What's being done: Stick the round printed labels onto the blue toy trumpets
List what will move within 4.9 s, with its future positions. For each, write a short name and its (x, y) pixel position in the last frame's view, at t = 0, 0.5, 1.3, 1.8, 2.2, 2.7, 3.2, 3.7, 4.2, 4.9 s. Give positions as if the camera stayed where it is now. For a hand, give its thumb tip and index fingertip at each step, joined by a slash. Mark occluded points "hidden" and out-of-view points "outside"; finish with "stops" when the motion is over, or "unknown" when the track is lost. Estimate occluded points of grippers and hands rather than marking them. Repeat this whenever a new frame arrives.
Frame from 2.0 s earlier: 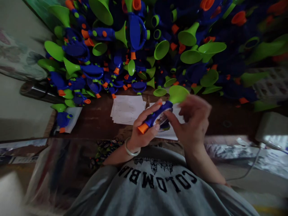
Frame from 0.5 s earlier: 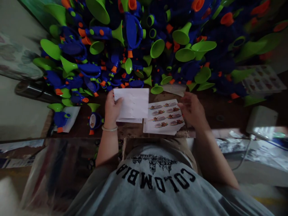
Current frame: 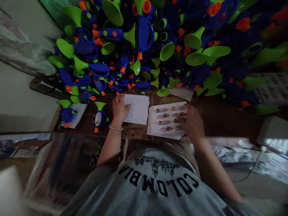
blue toy trumpet: (143, 86) (143, 86) (143, 86) (143, 86) (143, 86) (143, 86) (141, 82) (159, 111) (168, 115) (168, 114)
sheet of printed labels: (168, 119) (174, 111) (166, 118) (166, 124) (175, 118) (171, 117) (172, 129) stops
round printed label: hidden hidden hidden hidden (179, 95) (146, 140) (169, 119) (209, 83) (217, 89) (210, 87)
round printed label: hidden hidden hidden hidden hidden hidden hidden (174, 122) (173, 118) (172, 116)
left hand: (130, 105)/(126, 94) (158, 112)/(164, 101) (160, 118)/(156, 118) (153, 109)/(155, 113) (160, 114)/(161, 117) (164, 109)/(165, 107) (145, 88)/(148, 82) (154, 116)/(152, 106) (171, 128)/(163, 115) (168, 125)/(161, 114)
right hand: (180, 115)/(184, 105) (187, 110)/(195, 97) (185, 115)/(182, 115) (161, 145)/(157, 148) (170, 119)/(185, 102) (160, 147)/(149, 147) (165, 139)/(187, 124) (180, 114)/(221, 89) (177, 114)/(221, 94) (177, 114)/(220, 95)

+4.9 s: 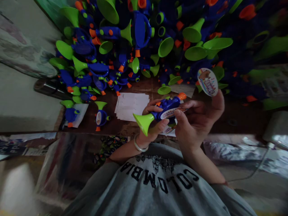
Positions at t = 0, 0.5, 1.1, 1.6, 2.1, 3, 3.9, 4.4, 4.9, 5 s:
blue toy trumpet: (164, 110) (164, 111) (166, 113) (163, 111) (166, 109) (164, 114) (167, 113) (165, 112) (119, 107) (105, 110)
sheet of printed labels: (170, 127) (170, 127) (170, 127) (170, 127) (170, 127) (170, 127) (170, 127) (170, 127) (169, 116) (168, 116)
round printed label: (207, 82) (213, 77) (220, 74) (181, 86) (177, 97) (168, 117) (168, 116) (165, 117) (128, 116) (122, 116)
left hand: (166, 122)/(159, 111) (164, 122)/(158, 114) (162, 123)/(154, 115) (167, 119)/(159, 105) (173, 130)/(162, 103) (169, 131)/(162, 106) (166, 124)/(161, 107) (165, 124)/(160, 109) (127, 117)/(126, 108) (118, 118)/(115, 108)
right hand: (174, 111)/(218, 90) (175, 107)/(220, 87) (179, 102)/(221, 82) (166, 114)/(185, 86) (165, 121)/(203, 91) (178, 111)/(183, 111) (175, 109)/(181, 110) (171, 110)/(176, 108) (173, 110)/(183, 96) (172, 116)/(181, 100)

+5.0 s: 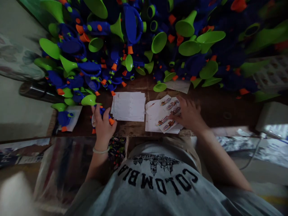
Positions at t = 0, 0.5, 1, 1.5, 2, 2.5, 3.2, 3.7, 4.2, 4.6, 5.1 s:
blue toy trumpet: (196, 65) (196, 65) (196, 65) (196, 65) (196, 65) (196, 65) (196, 65) (185, 95) (177, 119) (163, 109) (163, 109)
sheet of printed labels: (165, 113) (166, 112) (165, 111) (155, 112) (154, 102) (153, 105) (162, 106) (168, 110) (170, 123) stops
round printed label: (117, 117) (100, 117) stops
round printed label: hidden hidden hidden hidden hidden hidden (214, 118) (245, 80) outside (215, 70) (213, 73)
round printed label: hidden hidden hidden hidden hidden (164, 120) hidden hidden (185, 73) (174, 110) (171, 110)
left hand: (114, 119)/(110, 109) (145, 122)/(146, 114) (161, 120)/(162, 111) (163, 116)/(163, 112) (147, 105)/(150, 101) (151, 108)/(150, 102) (159, 105)/(156, 102) (160, 110)/(160, 96) (181, 119)/(180, 116) (167, 119)/(161, 99) (170, 120)/(159, 100)
right hand: (169, 114)/(177, 97) (171, 114)/(180, 99) (179, 105)/(187, 89) (166, 114)/(165, 110) (168, 127)/(170, 118) (169, 116)/(173, 112) (191, 123)/(191, 109) unknown

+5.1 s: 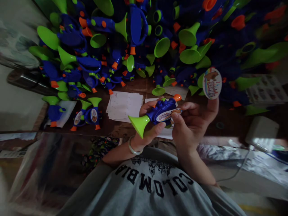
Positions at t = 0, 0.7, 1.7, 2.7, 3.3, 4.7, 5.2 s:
blue toy trumpet: (160, 113) (159, 113) (168, 104) (161, 111) (158, 111) (102, 107) (102, 107)
sheet of printed labels: (166, 129) (166, 129) (166, 129) (166, 129) (166, 129) (161, 118) (156, 120)
round printed label: (212, 83) (241, 87) (247, 90) (163, 116) (160, 117) (103, 108) (103, 108)
left hand: (165, 125)/(156, 104) (161, 121)/(155, 104) (167, 128)/(159, 102) (159, 125)/(156, 102) (160, 126)/(158, 108) (162, 106)/(166, 96) (164, 104)/(168, 94)
right hand: (170, 114)/(216, 96) (173, 113)/(229, 103) (161, 122)/(202, 97) (170, 111)/(173, 111) (164, 111)/(168, 110) (165, 107)/(177, 96) (165, 113)/(167, 103)

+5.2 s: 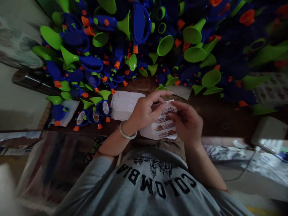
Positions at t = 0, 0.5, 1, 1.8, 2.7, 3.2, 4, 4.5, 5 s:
blue toy trumpet: (215, 79) (215, 79) (215, 79) (215, 79) (215, 79) (194, 91) (165, 107) (168, 111) (169, 111)
sheet of printed labels: (160, 121) (165, 117) (165, 117) (160, 120) (165, 121) (168, 119) (176, 128) stops
round printed label: hidden hidden (174, 109) (165, 147) (156, 166) (189, 150) hidden (226, 80) (222, 80)
round printed label: hidden hidden hidden hidden (156, 146) (170, 134) (213, 99) (177, 114) (176, 115)
left hand: (168, 104)/(172, 94) (170, 110)/(176, 102) (170, 111)/(176, 103) (167, 99)/(166, 94) (170, 100)/(172, 97) (177, 105)/(180, 103) (175, 111)/(171, 97) (172, 124)/(167, 100) (177, 129)/(165, 98)
right hand: (168, 113)/(170, 103) (169, 115)/(169, 113) (171, 115)/(174, 111) (170, 134)/(176, 137) (167, 143)/(168, 135) unknown

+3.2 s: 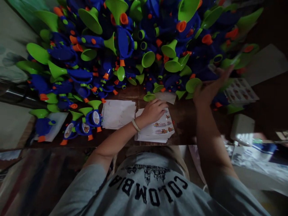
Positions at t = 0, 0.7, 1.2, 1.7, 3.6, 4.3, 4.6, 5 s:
blue toy trumpet: (174, 97) (151, 113) (153, 117) (152, 117) (152, 108) (152, 115) stops
sheet of printed labels: (156, 124) (158, 132) stops
round printed label: (173, 151) (268, 77) (193, 89) (189, 90) hidden (155, 121) stops
round printed label: (157, 138) (185, 105) (161, 119) (159, 120) hidden hidden hidden hidden
left hand: (164, 110)/(167, 108) (161, 116)/(157, 103) (158, 128)/(153, 106) (161, 132)/(150, 105) (162, 135)/(148, 105) (155, 134)/(150, 105) (155, 132)/(151, 106) (154, 129)/(151, 108)

